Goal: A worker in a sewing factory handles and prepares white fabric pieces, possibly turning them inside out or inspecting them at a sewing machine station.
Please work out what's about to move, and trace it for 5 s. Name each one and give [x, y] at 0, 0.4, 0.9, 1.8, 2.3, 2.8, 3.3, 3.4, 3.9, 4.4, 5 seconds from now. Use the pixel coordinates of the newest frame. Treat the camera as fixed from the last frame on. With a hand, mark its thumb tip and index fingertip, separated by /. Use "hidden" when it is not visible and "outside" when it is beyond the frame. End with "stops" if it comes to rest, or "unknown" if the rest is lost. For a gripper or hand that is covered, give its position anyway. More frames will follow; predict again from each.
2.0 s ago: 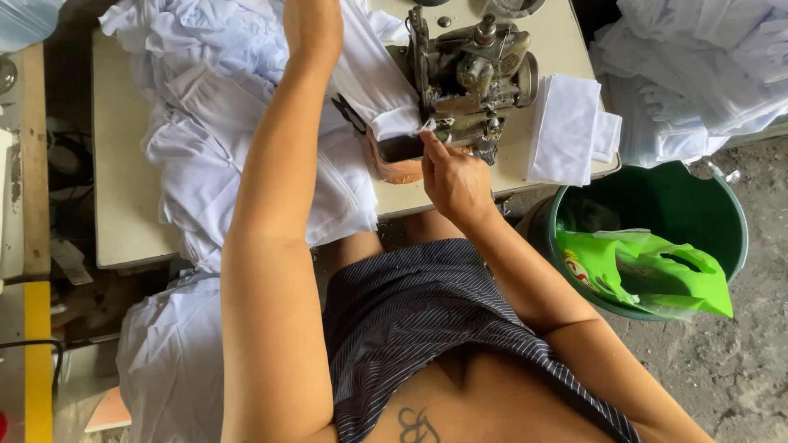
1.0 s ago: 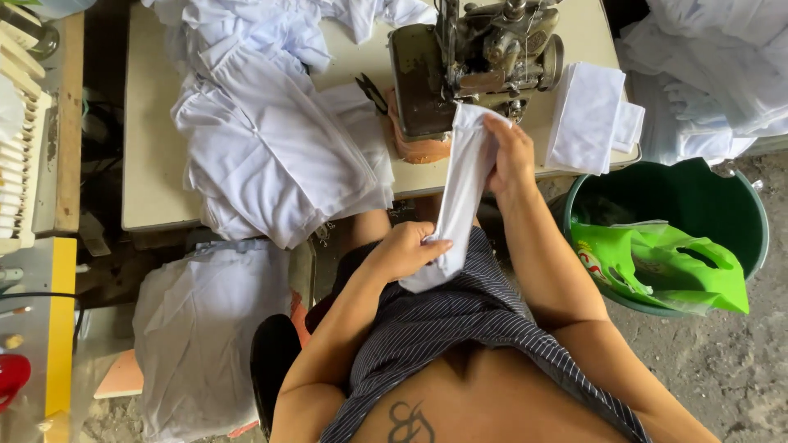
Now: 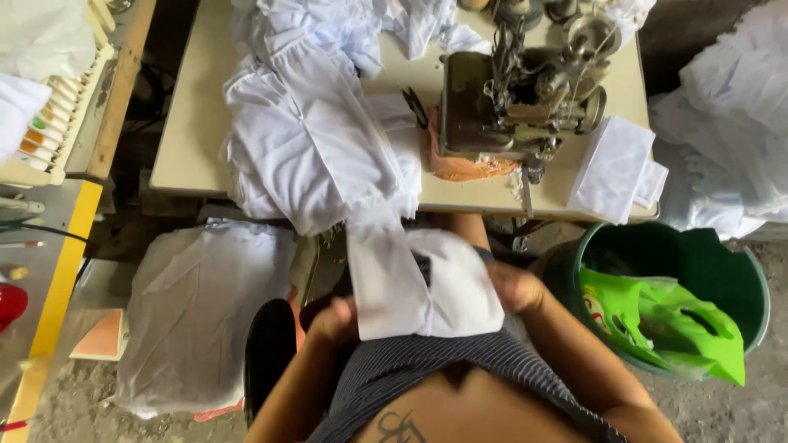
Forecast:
white fabric garment piece: [421, 285] [386, 245] [255, 88] [322, 135] stops
white fabric garment piece: hidden hidden hidden outside [355, 70] [480, 242] [534, 236] [522, 229] [499, 240] [452, 194] [461, 185]
left hand: [389, 311]/[383, 314] [304, 246]/[309, 261] [174, 103]/[166, 93] outside/[311, 1] unknown
right hand: [507, 295]/[461, 270] [455, 209]/[452, 215] [352, 68]/[341, 44] [432, 252]/[425, 224] [485, 190]/[510, 113] [574, 203]/[565, 188] [570, 180]/[565, 168] [544, 190]/[538, 176] [557, 183]/[583, 184] [481, 216]/[486, 212] [476, 238]/[482, 230]

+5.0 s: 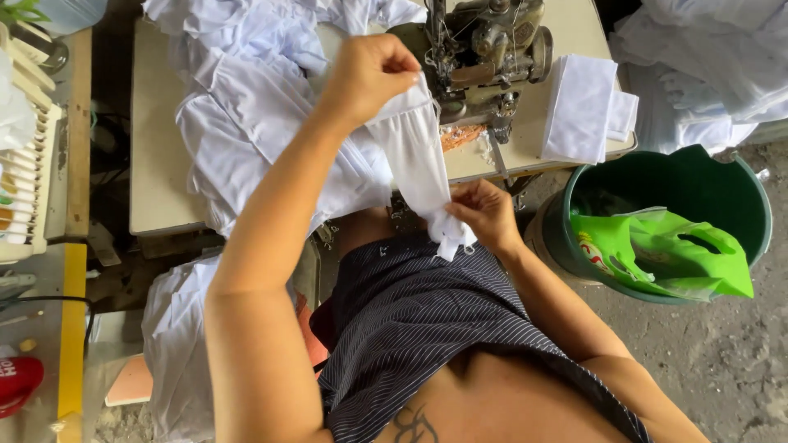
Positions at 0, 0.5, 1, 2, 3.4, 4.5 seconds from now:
white fabric garment piece: [416, 158] [430, 194] [445, 185] [425, 147] [422, 113] [432, 119]
left hand: [417, 77]/[416, 75] [439, 127]/[439, 109] [442, 116]/[447, 96] [446, 120]/[442, 103] [436, 193]/[440, 194] [441, 206]/[432, 205]
right hand: [447, 207]/[452, 198] [440, 229]/[443, 231] [460, 212]/[463, 214] [445, 159]/[448, 164] [487, 164]/[470, 174] [498, 166]/[492, 168]

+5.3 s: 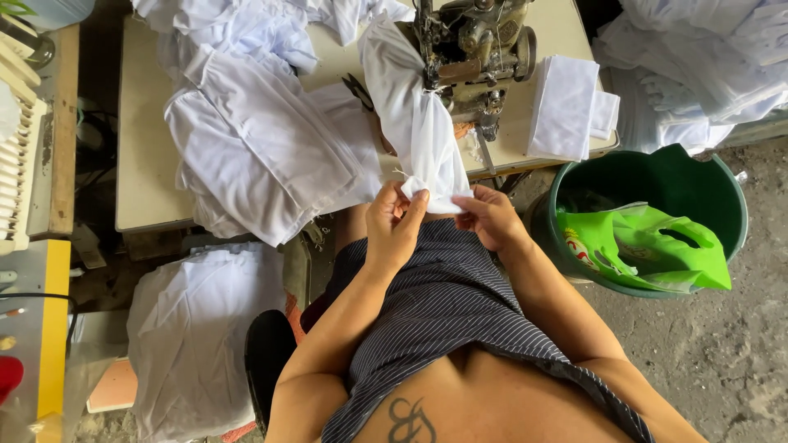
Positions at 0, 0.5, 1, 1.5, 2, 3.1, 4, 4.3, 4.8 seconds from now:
white fabric garment piece: [416, 117] [415, 115] [414, 113] [416, 111] [413, 123] [418, 129] [403, 101] [399, 82] [398, 88]
left hand: [422, 193]/[414, 202] [463, 176]/[462, 175] [472, 190]/[473, 186] [482, 198]/[494, 199] [371, 98]/[362, 109] [419, 116]/[421, 103] [433, 119]/[432, 102] [434, 112]/[431, 98] [395, 29]/[395, 35]
right hand: [457, 194]/[460, 197] [479, 179]/[487, 178] [482, 180]/[484, 183] [493, 185]/[501, 181] [506, 191]/[510, 171] [463, 210]/[471, 206] [433, 188]/[442, 189] [435, 168]/[438, 170] [435, 135]/[449, 139]

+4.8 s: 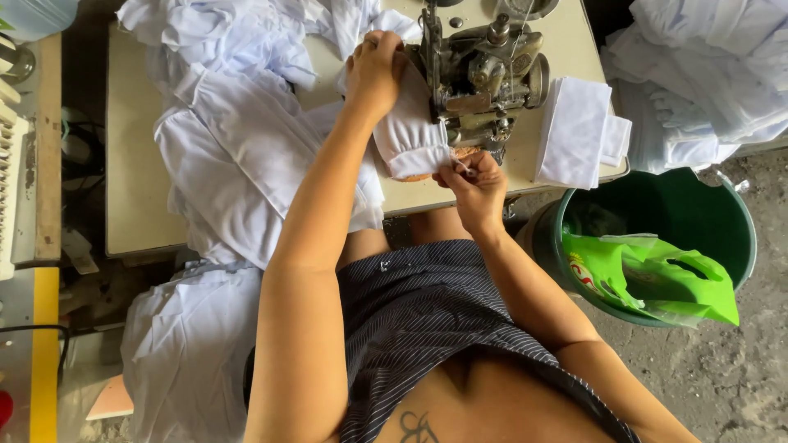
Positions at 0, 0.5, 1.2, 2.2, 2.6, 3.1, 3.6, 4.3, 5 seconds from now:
white fabric garment piece: [404, 117] [401, 88] [371, 168] [407, 313] [387, 313] [229, 212] [218, 176] [236, 187] [236, 187]
white fabric garment piece: hidden hidden hidden hidden hidden hidden hidden [204, 7] [272, 91]
left hand: [402, 53]/[402, 58] outside/[375, 22] [331, 144]/[336, 123] [317, 391]/[319, 376] [364, 352]/[364, 340] [155, 189]/[152, 175] [194, 220]/[202, 222] [214, 2]/outside unknown
right hand: [443, 169]/[459, 174] [447, 153]/[438, 136] [458, 162]/[465, 159] [584, 313]/[562, 314] [462, 346]/[435, 329] [281, 119]/[293, 111] [301, 153]/[301, 137] [390, 258]/[384, 237] [483, 294]/[446, 243]

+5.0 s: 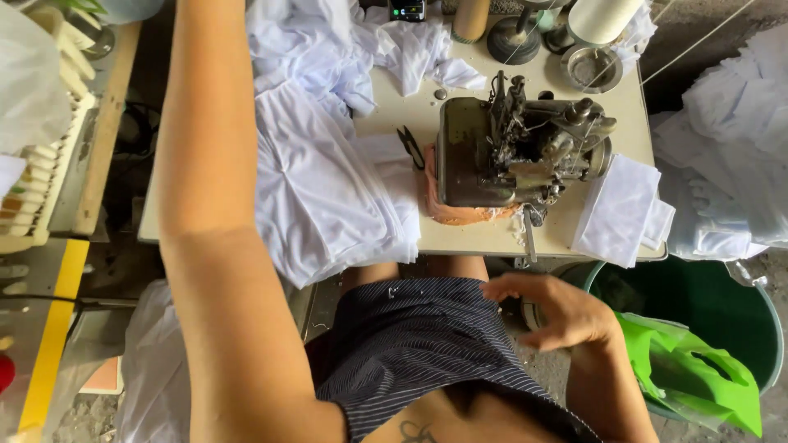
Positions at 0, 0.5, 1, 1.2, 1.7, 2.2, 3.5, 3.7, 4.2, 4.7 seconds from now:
white fabric garment piece: [358, 121] [479, 297] [489, 351] [482, 333] [478, 362] [457, 316] [428, 248] [446, 245] [465, 266] [471, 260]
right hand: [519, 348]/[486, 289] [454, 287]/[538, 279] [534, 317]/[544, 302] [568, 277]/[576, 280] [514, 279]/[519, 270] [461, 293]/[480, 284] [467, 289]/[473, 285] [463, 286]/[462, 281] [472, 310]/[473, 309] [481, 301]/[481, 302]

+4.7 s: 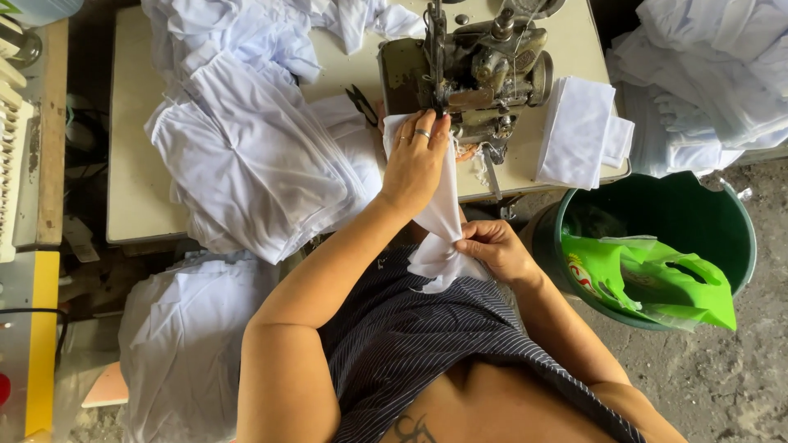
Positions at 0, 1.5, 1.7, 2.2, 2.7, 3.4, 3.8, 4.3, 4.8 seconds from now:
white fabric garment piece: [440, 207] [419, 154] [423, 154] [423, 140] [420, 139] [426, 150] [433, 152] [427, 149] [447, 153]
left hand: [441, 138]/[447, 118] [445, 137]/[421, 81] [445, 132]/[415, 70] [435, 208]/[420, 197] [429, 225]/[420, 225] [434, 223]/[425, 219] [485, 230]/[481, 226] [489, 234]/[491, 231] [442, 164]/[457, 180]
right hand: [455, 246]/[457, 247] [446, 165]/[447, 170] [456, 177]/[453, 182] [452, 207]/[453, 204] [466, 181]/[470, 176] [469, 225]/[472, 223] [508, 221]/[509, 222] [498, 233]/[493, 234] [534, 199]/[559, 183]

